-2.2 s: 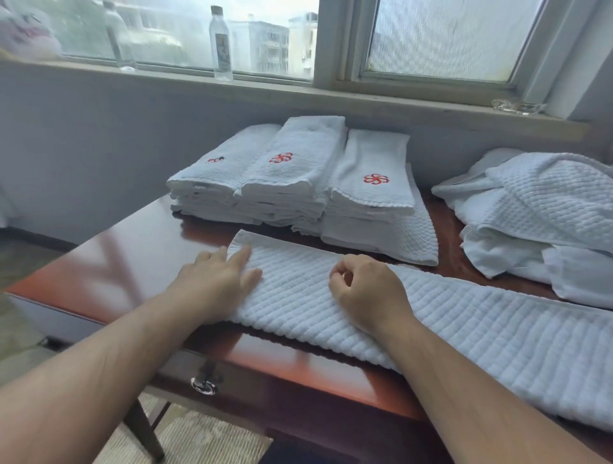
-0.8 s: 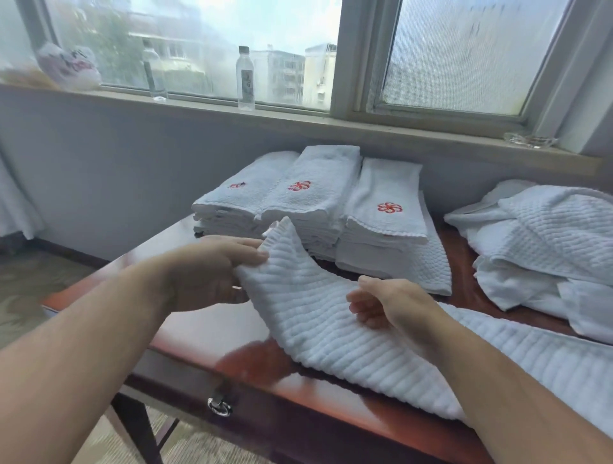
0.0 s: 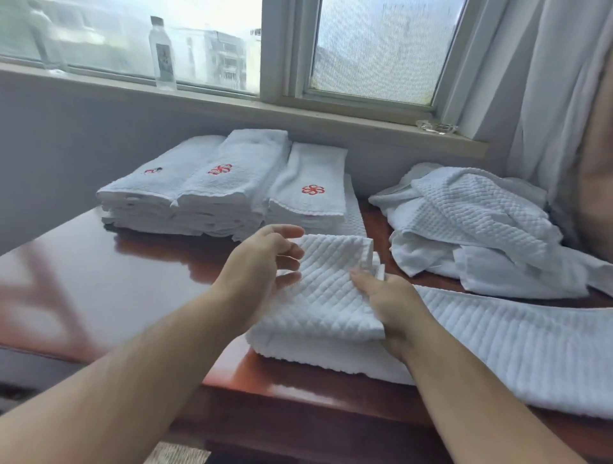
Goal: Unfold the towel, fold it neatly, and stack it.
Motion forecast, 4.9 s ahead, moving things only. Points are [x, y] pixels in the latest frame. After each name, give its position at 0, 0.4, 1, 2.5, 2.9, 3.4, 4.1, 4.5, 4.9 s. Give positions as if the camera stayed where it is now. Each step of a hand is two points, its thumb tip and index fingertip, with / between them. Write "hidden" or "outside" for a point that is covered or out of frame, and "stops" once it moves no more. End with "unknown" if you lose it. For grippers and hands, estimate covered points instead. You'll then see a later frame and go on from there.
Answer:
white textured towel: [393, 335] [432, 310] [502, 348] [469, 345] [378, 345] [372, 341] [266, 267] [211, 166] [189, 146]
left hand: [284, 246]/[308, 235] [359, 267]/[373, 248] [487, 332]/[484, 298] [464, 322]/[469, 314] [332, 289]/[289, 295] [333, 274]/[323, 245] [171, 192]/[191, 205] [144, 183]/[160, 184] [117, 117]/[133, 139]
right hand: [348, 273]/[340, 280] [494, 271]/[482, 281] outside [526, 324]/[554, 313] [445, 342]/[442, 351] [367, 308]/[365, 277] [266, 191]/[268, 184] [200, 81]/[205, 83] [198, 75]/[204, 86]

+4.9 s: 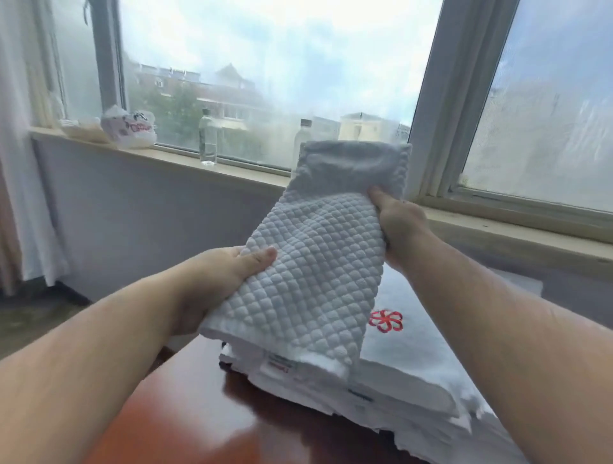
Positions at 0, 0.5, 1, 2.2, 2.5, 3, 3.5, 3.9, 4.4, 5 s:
white textured towel: [321, 254] [309, 282] [312, 283] [316, 275] [310, 276] [338, 255] stops
left hand: [279, 253]/[285, 271] [291, 265]/[281, 278] [283, 271]/[262, 244] [334, 319]/[298, 270] [314, 340]/[305, 300] [417, 447]/[392, 395] outside outside outside outside
right hand: [366, 189]/[364, 198] [356, 252]/[356, 250] [358, 246]/[357, 237] [355, 276]/[348, 276] [375, 317]/[376, 295] outside/[498, 453] outside outside outside outside

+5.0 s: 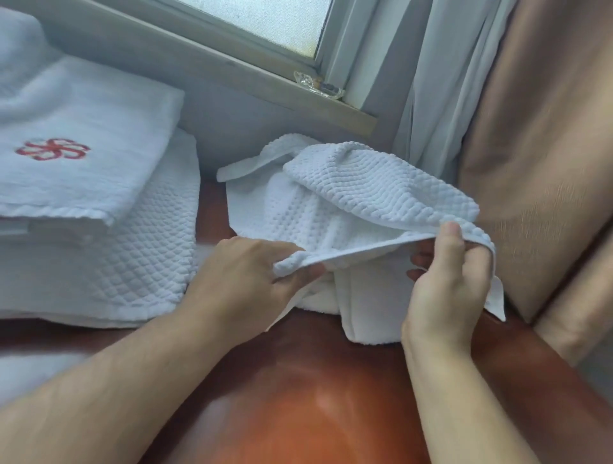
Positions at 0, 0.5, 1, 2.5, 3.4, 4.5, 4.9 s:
white textured towel with embossed logo: [354, 201] [340, 212] [332, 222] [290, 334] [308, 366] [355, 414] [260, 430]
left hand: [327, 256]/[269, 284] [318, 243]/[267, 271] [279, 317]/[302, 311] outside/[210, 425] outside/[216, 455] outside/[106, 420] unknown
right hand: [453, 222]/[436, 230] [356, 241]/[380, 208] [372, 325]/[366, 306] [567, 419]/[594, 379] [423, 414]/[448, 418] outside/[265, 372] outside

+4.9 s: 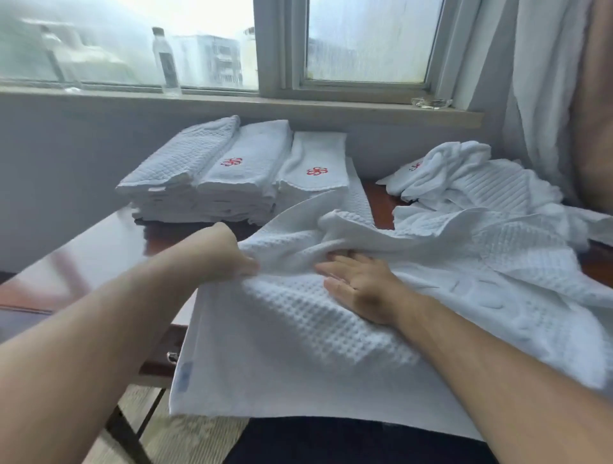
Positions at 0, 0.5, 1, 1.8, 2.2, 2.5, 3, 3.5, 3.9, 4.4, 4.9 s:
white textured towel with embossed logo: [412, 316] [419, 315] [406, 315] [398, 317] [408, 310] [416, 312] [431, 318] [428, 316] [428, 318] [432, 315] [435, 318]
left hand: [250, 267]/[223, 251] [343, 291]/[336, 260] [288, 270]/[270, 259] [441, 281]/[427, 262] [441, 280]/[428, 263] [436, 281]/[424, 260] [480, 294]/[482, 292] [490, 305]/[482, 283] [484, 305]/[482, 280] [474, 252]/[468, 258] [450, 238]/[454, 201]
right hand: [328, 277]/[316, 264] [405, 266]/[425, 254] [353, 273]/[355, 252] [524, 281]/[523, 289] [585, 265]/[612, 245] [598, 280]/outside outside outside outside [563, 223]/[572, 254] [535, 228]/[526, 235]

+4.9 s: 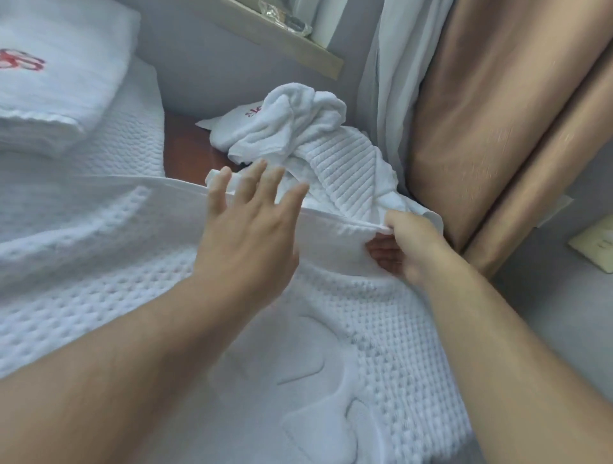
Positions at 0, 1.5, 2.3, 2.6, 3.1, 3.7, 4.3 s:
white textured towel with embossed logo: [259, 344] [258, 359] [266, 407] [253, 369] [278, 385] [284, 399] [292, 394]
left hand: [288, 239]/[299, 181] [315, 271]/[302, 265] [371, 370]/[333, 324] [341, 311]/[306, 272] [317, 300]/[305, 298] [397, 376]/[364, 344] [409, 379]/[379, 339]
right hand: [382, 226]/[372, 233] [432, 243]/[417, 245] [452, 257]/[433, 256] [416, 226]/[404, 235] [457, 257]/[441, 288] [481, 296]/[497, 309] [378, 292]/[399, 293]

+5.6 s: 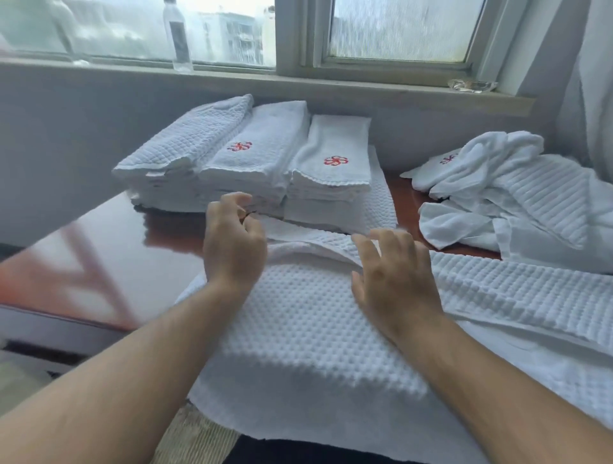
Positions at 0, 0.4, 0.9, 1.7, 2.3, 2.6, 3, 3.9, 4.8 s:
white textured towel with embossed logo: [421, 335] [395, 328] [375, 313] [377, 318] [405, 325] [413, 326] [416, 334] [432, 337] [421, 341]
left hand: [247, 219]/[249, 200] [248, 210]/[240, 239] [225, 171]/[237, 168] [209, 244]/[212, 251] [247, 288]/[264, 245] [257, 277]/[268, 271] [313, 289]/[317, 259] [499, 326]/[514, 320] [405, 314]/[392, 265]
right hand: [366, 276]/[365, 243] [292, 291]/[288, 292] [255, 303]/[269, 264] [303, 272]/[303, 277] [347, 288]/[349, 269] [358, 287]/[350, 277] [433, 308]/[429, 269] outside [507, 307]/[506, 284]

